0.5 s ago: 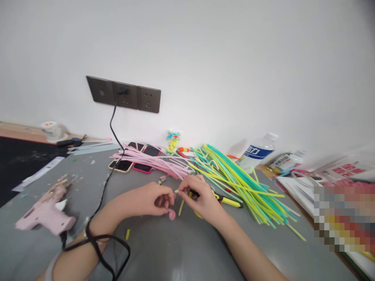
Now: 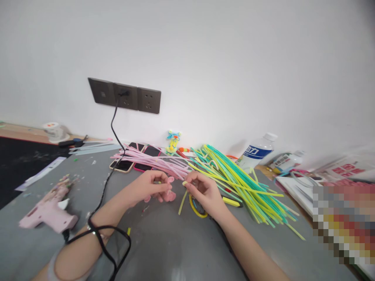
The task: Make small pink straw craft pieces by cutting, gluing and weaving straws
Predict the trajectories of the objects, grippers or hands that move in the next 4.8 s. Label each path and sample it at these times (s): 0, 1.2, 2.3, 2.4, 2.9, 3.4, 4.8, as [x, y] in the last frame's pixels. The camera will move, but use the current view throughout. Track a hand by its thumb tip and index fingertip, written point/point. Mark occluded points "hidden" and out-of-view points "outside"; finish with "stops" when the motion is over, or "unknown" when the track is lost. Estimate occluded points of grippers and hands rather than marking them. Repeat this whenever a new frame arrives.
pink pipe cleaner with two coiled ends: [170, 188] [200, 160] [175, 211] [175, 213] [174, 216] [173, 214] [165, 212]
tiny yellow pipe cleaner coil: [185, 183] [203, 167] [188, 179] [181, 187] [179, 202] [177, 209] [171, 212]
left hand: [175, 184]/[167, 189] [146, 149]/[146, 143] [176, 217]/[174, 220] [173, 219]/[173, 220] [171, 219]/[173, 218] [170, 215]/[169, 216] [147, 151]/[145, 147]
right hand: [184, 183]/[186, 186] [207, 170]/[206, 173] [189, 178]/[189, 181] [181, 187]/[184, 190] [178, 203]/[183, 205] [181, 211]/[181, 213] [173, 210]/[173, 214]

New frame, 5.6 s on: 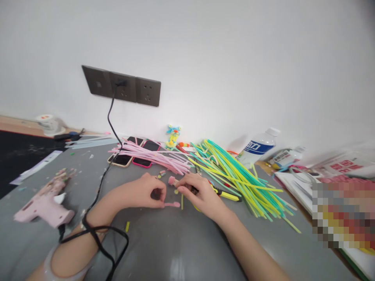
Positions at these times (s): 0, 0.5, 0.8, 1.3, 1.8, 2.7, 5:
pink hot glue gun: [45, 205] [45, 205] [45, 205] [45, 205] [45, 205] [45, 205] [228, 232]
pink pipe cleaner with two coiled ends: [170, 205] [179, 184] [179, 186] [178, 185] [172, 197] [168, 211] [163, 210]
left hand: [164, 206]/[161, 205] [171, 192]/[174, 193] [173, 196]/[173, 198] [171, 190]/[174, 193] [165, 201]/[168, 203] [161, 210]/[161, 209] unknown
right hand: [176, 188]/[175, 190] [177, 183]/[182, 191] [178, 186]/[186, 193] [180, 179]/[181, 187] [175, 187]/[179, 193] [174, 207]/[173, 211] [232, 259]/[182, 231]

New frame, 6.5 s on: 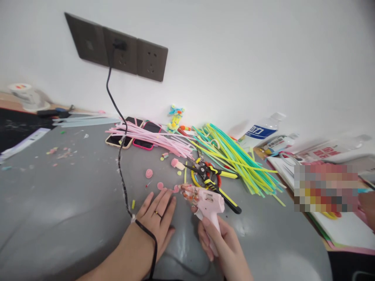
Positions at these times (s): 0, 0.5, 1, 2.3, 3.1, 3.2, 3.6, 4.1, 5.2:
pink hot glue gun: [206, 202] [204, 202] [207, 203] [210, 207] [194, 189] [190, 190] [184, 189] [188, 189] [184, 189]
left hand: [170, 222]/[176, 199] [176, 223]/[176, 198] [176, 224]/[176, 199] [180, 224]/[176, 199] [178, 228]/[177, 199] stops
right hand: [203, 215]/[196, 226] [201, 214]/[195, 223] [203, 215]/[195, 221] [204, 219]/[198, 227] [191, 200]/[193, 221] [188, 200]/[191, 221] [183, 200]/[191, 220] [184, 199]/[194, 218] [181, 200]/[191, 216]

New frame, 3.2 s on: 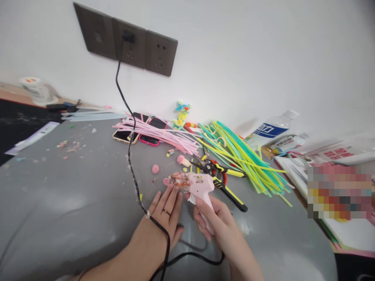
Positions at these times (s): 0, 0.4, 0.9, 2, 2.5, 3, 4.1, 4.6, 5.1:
pink hot glue gun: [197, 186] [191, 185] [195, 185] [191, 185] [192, 186] [195, 186] [214, 175] [46, 189] [73, 191]
left hand: [183, 222]/[182, 195] [186, 223]/[182, 196] [186, 222]/[182, 195] [185, 223]/[182, 195] [185, 223]/[182, 196] [187, 222]/[182, 195] [184, 223]/[181, 196] [176, 219]/[180, 195] [183, 226]/[183, 199]
right hand: [195, 196]/[198, 216] [190, 195]/[198, 215] [192, 195]/[200, 214] [188, 195]/[198, 211] [189, 197]/[199, 215] [191, 196]/[200, 214] [219, 187]/[205, 204] [68, 206]/[70, 187] [150, 180]/[148, 165]

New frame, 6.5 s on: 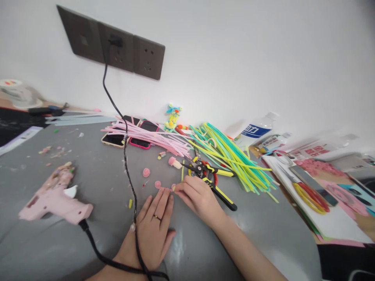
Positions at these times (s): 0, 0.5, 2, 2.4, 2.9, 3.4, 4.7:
black and yellow pliers: [209, 176] [209, 176] [209, 176] [207, 177] [231, 195] [207, 206] [212, 202]
right hand: [177, 191]/[174, 191] [176, 189]/[175, 185] [178, 188]/[176, 183] [210, 191]/[216, 190] [231, 213]/[235, 224] [210, 227]/[215, 235] [213, 223]/[215, 223]

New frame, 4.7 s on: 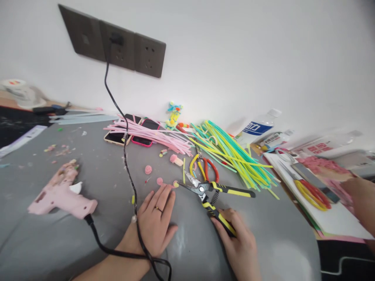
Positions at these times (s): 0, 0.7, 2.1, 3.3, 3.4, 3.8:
right hand: [214, 219]/[215, 219] [215, 216]/[216, 217] [212, 214]/[213, 217] [209, 214]/[213, 208] [213, 213]/[217, 210] [213, 181]/[213, 179]

